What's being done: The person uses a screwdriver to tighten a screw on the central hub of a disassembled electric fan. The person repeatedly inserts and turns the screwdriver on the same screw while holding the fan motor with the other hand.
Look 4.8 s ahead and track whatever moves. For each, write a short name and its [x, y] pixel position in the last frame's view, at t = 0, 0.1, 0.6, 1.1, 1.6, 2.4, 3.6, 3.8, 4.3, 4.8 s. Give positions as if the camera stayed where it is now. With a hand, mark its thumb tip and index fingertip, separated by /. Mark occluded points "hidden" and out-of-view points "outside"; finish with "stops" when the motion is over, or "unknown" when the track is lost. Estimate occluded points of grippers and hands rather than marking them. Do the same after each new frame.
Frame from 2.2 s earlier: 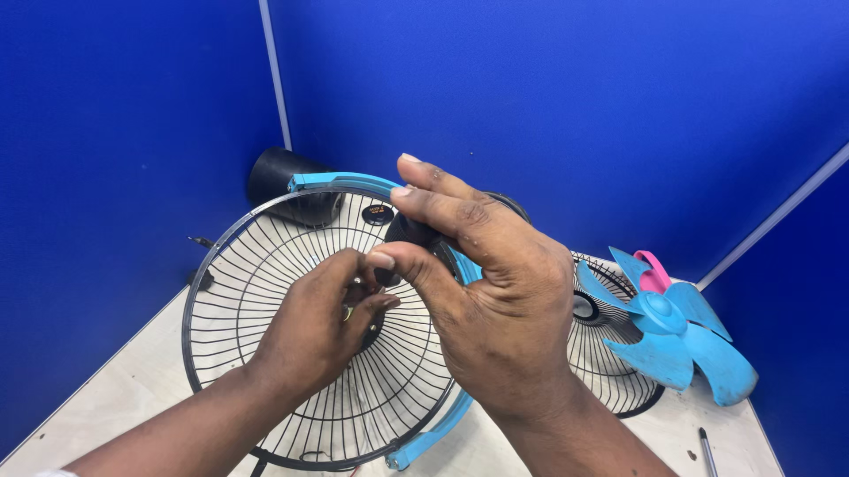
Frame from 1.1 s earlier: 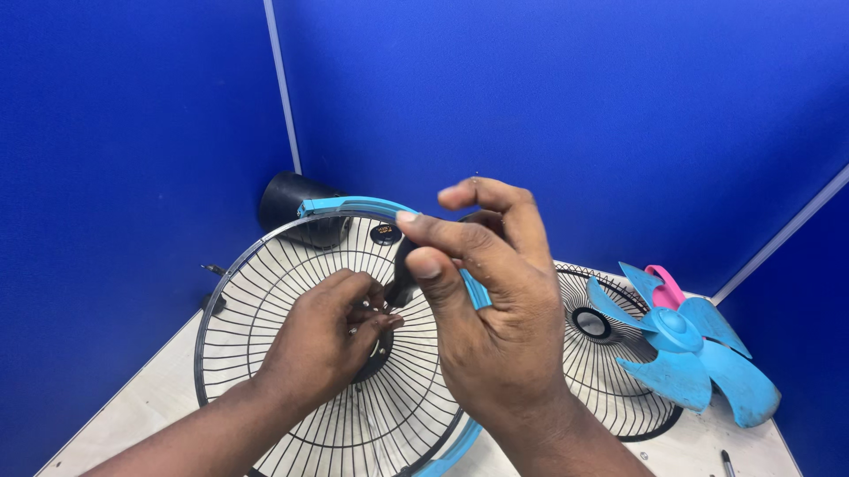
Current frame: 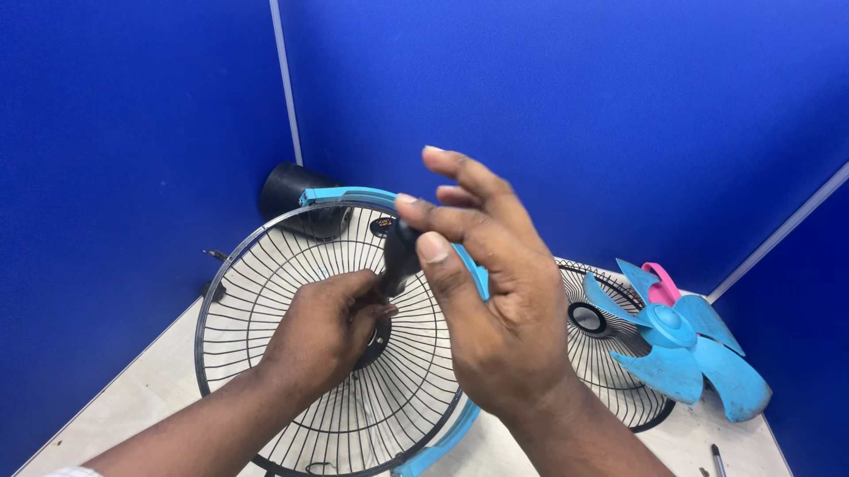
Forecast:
black-handled screwdriver: [399, 257] [394, 260] [397, 251] [400, 246] [430, 256] [432, 259] [431, 255] [444, 270] [429, 259] [409, 259]
left hand: [389, 308]/[391, 302] [382, 306]/[393, 305] [387, 303]/[395, 307] [384, 326]/[379, 291] [419, 309]/[417, 277] [417, 286]/[428, 270] [424, 309]/[412, 279] [424, 302]/[422, 280] [406, 285]/[406, 272] [401, 293]/[401, 267]
right hand: [417, 252]/[413, 217] [409, 260]/[409, 231] [400, 241]/[414, 222] [383, 242]/[423, 239] [397, 256]/[448, 246] [431, 260]/[440, 200] [400, 270]/[441, 227] [402, 286]/[427, 214] [417, 288]/[418, 226] [394, 296]/[428, 228]

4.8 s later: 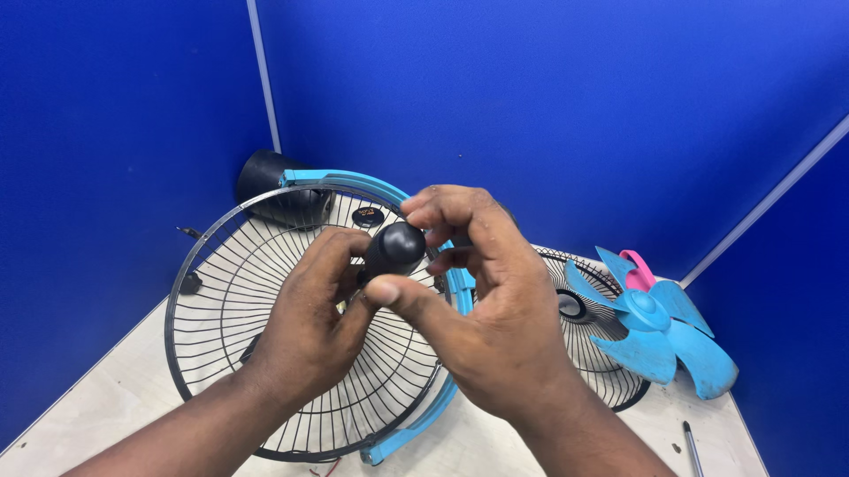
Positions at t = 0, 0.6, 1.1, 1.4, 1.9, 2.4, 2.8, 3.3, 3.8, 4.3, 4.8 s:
black-handled screwdriver: [390, 252] [398, 260] [397, 257] [411, 261] [404, 251] [412, 254] [392, 249] [389, 247] [402, 239] [376, 255] [385, 255]
left hand: [382, 286]/[382, 260] [387, 290]/[390, 265] [374, 284]/[385, 258] [399, 303]/[383, 260] [403, 298]/[388, 247] [388, 292]/[376, 268] [390, 287]/[386, 263] [378, 282]/[382, 252] [411, 282]/[380, 233] [379, 281]/[375, 241] [396, 278]/[377, 241]
right hand: [374, 291]/[410, 220] [384, 290]/[397, 220] [372, 280]/[398, 222] [367, 278]/[417, 243] [371, 276]/[438, 239] [371, 280]/[408, 235] [366, 278]/[419, 229] [391, 283]/[393, 206] [386, 253]/[429, 220] [403, 255]/[398, 244] [393, 265]/[378, 236]

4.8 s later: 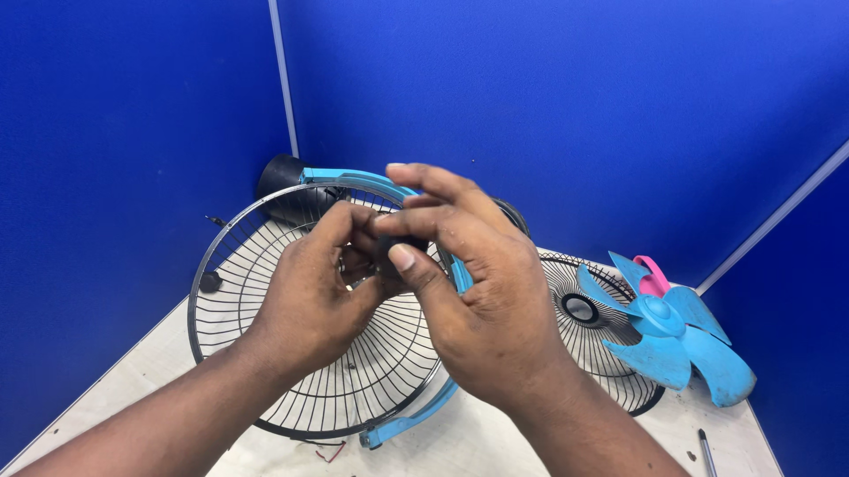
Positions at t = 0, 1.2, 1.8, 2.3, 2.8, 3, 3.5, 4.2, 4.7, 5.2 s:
black-handled screwdriver: [390, 252] [414, 234] [386, 225] [382, 245] [380, 234] [380, 247] [375, 247] [368, 251] [380, 241] [384, 256]
left hand: [402, 276]/[383, 241] [397, 289]/[382, 240] [384, 289]/[372, 250] [365, 278]/[377, 267] [369, 283]/[359, 271] [368, 284]/[368, 267] [382, 288]/[371, 252] [371, 279]/[390, 260] [383, 278]/[371, 272] [375, 277]/[380, 259]
right hand: [396, 259]/[381, 231] [363, 241]/[405, 234] [360, 236]/[409, 221] [379, 268]/[344, 196] [334, 268]/[402, 221] [373, 246]/[351, 217] [357, 272]/[362, 220] [391, 255]/[347, 218] [368, 241]/[390, 205] [398, 262]/[369, 223]

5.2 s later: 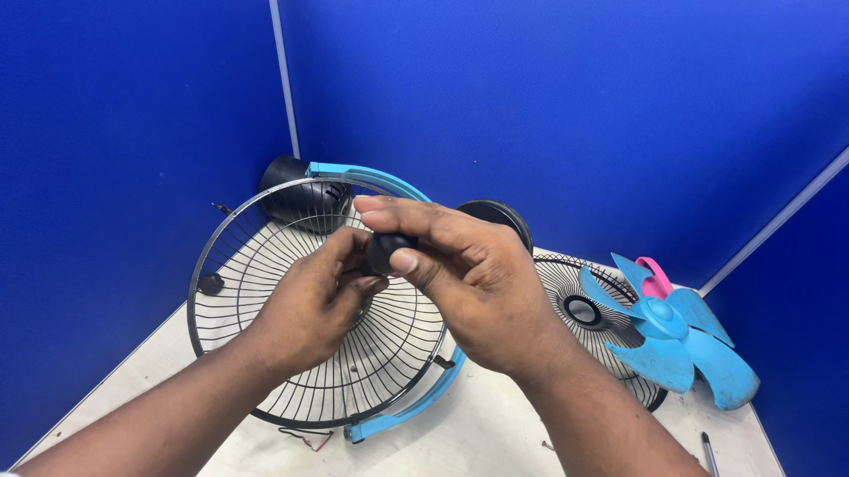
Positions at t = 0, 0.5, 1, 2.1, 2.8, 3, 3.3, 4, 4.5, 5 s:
black-handled screwdriver: [385, 253] [402, 242] [374, 233] [381, 274] [396, 243] [403, 239] [401, 255] [397, 245] [408, 261] [398, 261]
black wire fan grille with motor hub: [338, 289] [324, 283] stops
left hand: [377, 275]/[382, 258] [345, 301]/[318, 243] [322, 291]/[318, 273] [323, 297]/[327, 290] [324, 298]/[324, 288] [323, 299]/[323, 293] [324, 303]/[322, 291] [334, 301]/[328, 291] [330, 309]/[331, 291] [330, 314]/[330, 290]
right hand: [397, 257]/[370, 220] [384, 254]/[418, 224] [371, 221]/[377, 192] [373, 257]/[427, 301] [382, 247]/[400, 214] [396, 232]/[445, 232] [376, 239]/[437, 259] [411, 265]/[410, 230] [379, 270]/[452, 286] [406, 283]/[401, 243]

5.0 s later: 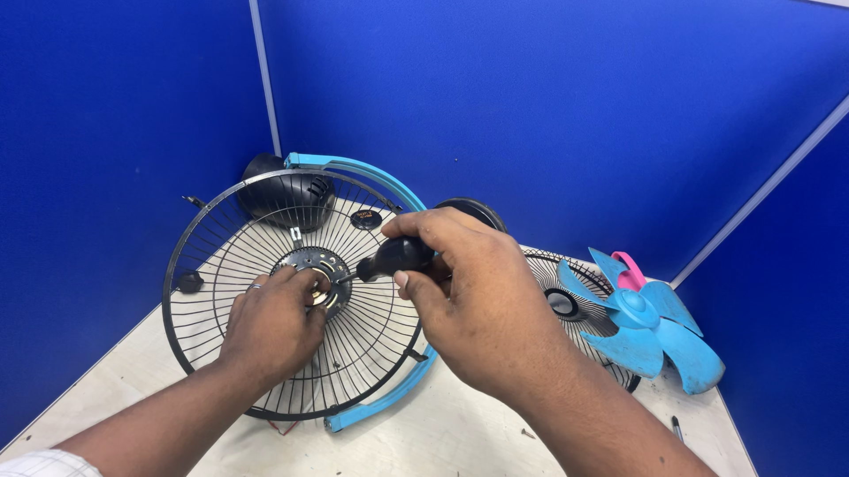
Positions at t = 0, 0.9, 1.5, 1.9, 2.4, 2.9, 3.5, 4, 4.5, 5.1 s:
black-handled screwdriver: [390, 260] [393, 261] [399, 252] [403, 245] [388, 243] [405, 259] [380, 248] [405, 252] [375, 246] [391, 264]
left hand: [320, 312]/[319, 289] [322, 317]/[320, 292] [322, 321]/[317, 291] [324, 324]/[321, 292] [326, 328]/[318, 287] [326, 327]/[319, 286] [327, 329]/[317, 284] stops
right hand: [399, 281]/[393, 241] [353, 264]/[385, 225] [363, 258]/[424, 256] [363, 240]/[413, 204] [384, 245]/[383, 208] [356, 256]/[405, 232] [387, 262]/[387, 229] [374, 247]/[421, 240] [380, 256]/[375, 222] [377, 217]/[414, 209]

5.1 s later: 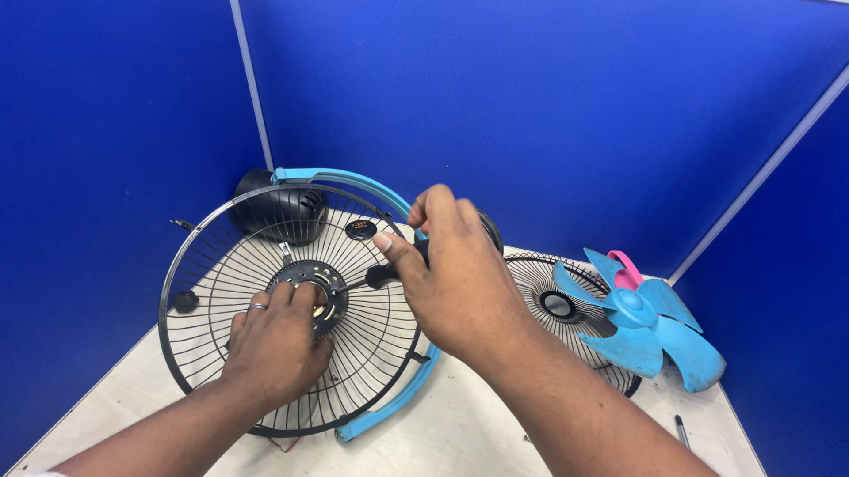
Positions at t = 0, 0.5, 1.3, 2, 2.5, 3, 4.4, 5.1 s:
black-handled screwdriver: [389, 273] [381, 246] [371, 256] [402, 268] [368, 259] [383, 259] [388, 262] [386, 284]
right hand: [373, 228]/[410, 219] [403, 252]/[387, 218] [374, 268]/[356, 228] [359, 277]/[424, 272] [380, 290]/[382, 249] [362, 253]/[418, 277] [396, 264]/[382, 239] [379, 248]/[412, 255]

